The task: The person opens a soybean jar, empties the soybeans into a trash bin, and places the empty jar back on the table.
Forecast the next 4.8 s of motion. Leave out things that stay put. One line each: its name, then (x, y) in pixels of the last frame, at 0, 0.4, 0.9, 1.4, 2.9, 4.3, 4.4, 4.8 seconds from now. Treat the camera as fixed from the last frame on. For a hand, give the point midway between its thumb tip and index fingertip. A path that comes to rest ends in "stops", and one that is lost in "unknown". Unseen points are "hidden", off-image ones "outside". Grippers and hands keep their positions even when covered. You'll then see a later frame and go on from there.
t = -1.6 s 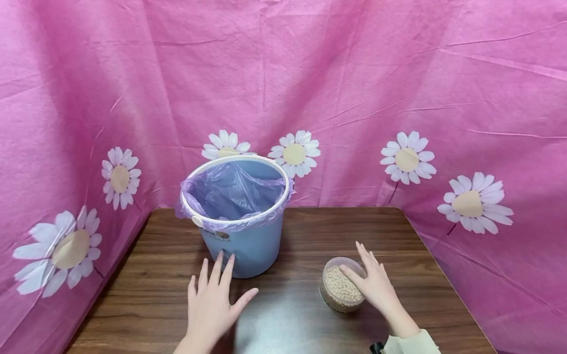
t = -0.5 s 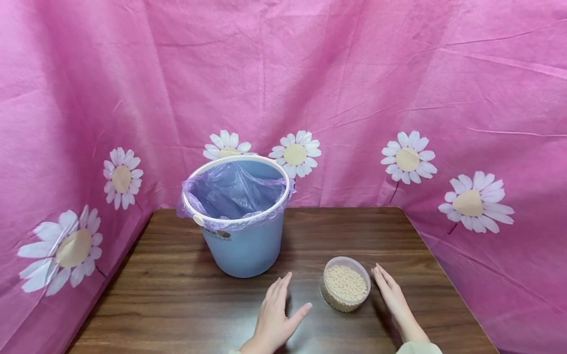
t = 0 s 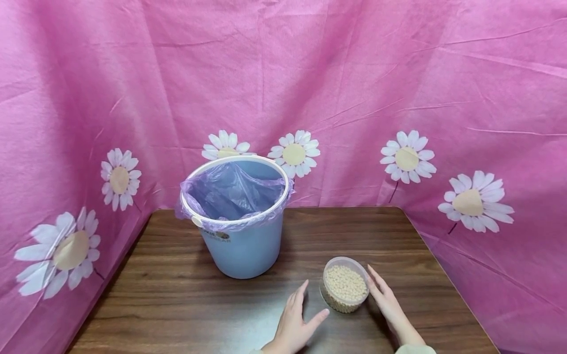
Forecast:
clear plastic soybean jar: (344, 287) (344, 287) (344, 287) (344, 285) (324, 270) (305, 269) (305, 271) (304, 276)
round translucent plastic lid: (346, 279) (346, 279) (346, 279) (345, 280) (325, 262) (305, 261) stops
left hand: (323, 298) (332, 297) (338, 295) (336, 293) (319, 269) (304, 269) stops
right hand: (377, 276) (370, 281) (365, 286) (360, 288) (340, 268) (319, 265) stops

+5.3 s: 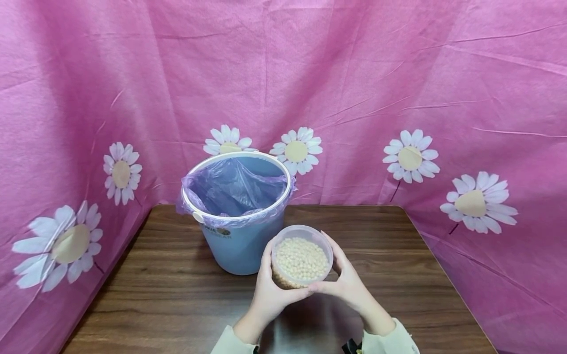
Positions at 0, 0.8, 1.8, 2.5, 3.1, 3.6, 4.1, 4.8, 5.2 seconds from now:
clear plastic soybean jar: (301, 261) (301, 271) (297, 275) (278, 271) (250, 250) (225, 230) (209, 200) (209, 184) (209, 183)
round translucent plastic lid: (302, 255) (302, 265) (316, 251) (342, 253) (339, 268) (337, 270) (333, 272) stops
left hand: (301, 264) (302, 274) (296, 277) (276, 275) (247, 251) (223, 227) (205, 193) (204, 175) (207, 173)
right hand: (321, 260) (316, 269) (332, 255) (357, 258) (354, 273) (351, 277) (349, 284) (346, 242) (337, 207)

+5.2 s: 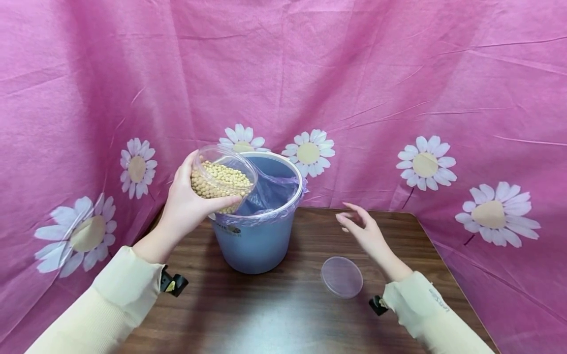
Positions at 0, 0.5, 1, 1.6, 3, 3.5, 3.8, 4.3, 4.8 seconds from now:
left hand: (221, 171) (229, 173) (230, 175) (234, 178) stops
right hand: (348, 211) (321, 178) (295, 175) stops

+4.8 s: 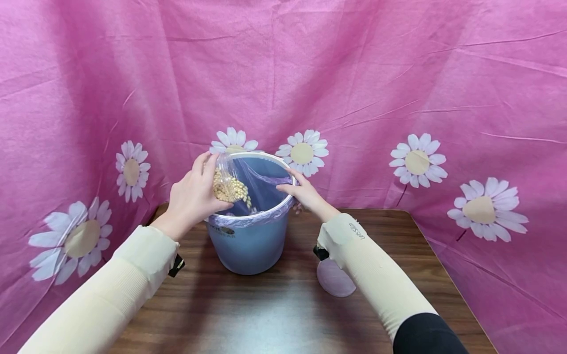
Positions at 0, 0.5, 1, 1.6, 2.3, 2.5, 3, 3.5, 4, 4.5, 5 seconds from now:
clear plastic soybean jar: (224, 181) (223, 181) (222, 180) (222, 178) (221, 176) (221, 174) (224, 172) (229, 172) (236, 168) (235, 161) (235, 171)
left hand: (229, 180) (232, 180) (232, 179) (232, 178) (231, 175) (232, 175) (234, 175) (238, 175) (246, 173) (246, 162) (244, 172)

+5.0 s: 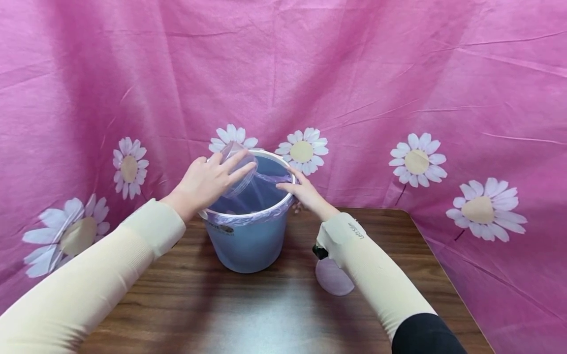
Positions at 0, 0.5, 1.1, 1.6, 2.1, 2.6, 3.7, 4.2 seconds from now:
clear plastic soybean jar: (235, 169) (231, 167) (228, 168) (237, 170) (250, 188) (262, 212) (259, 276) (266, 299)
left hand: (244, 170) (243, 170) (241, 170) (242, 172) (252, 193) (260, 220) (260, 285) (265, 309)
right hand: (286, 175) (289, 173) (288, 176) (299, 179) (314, 186) (331, 191) (353, 240) (361, 254)

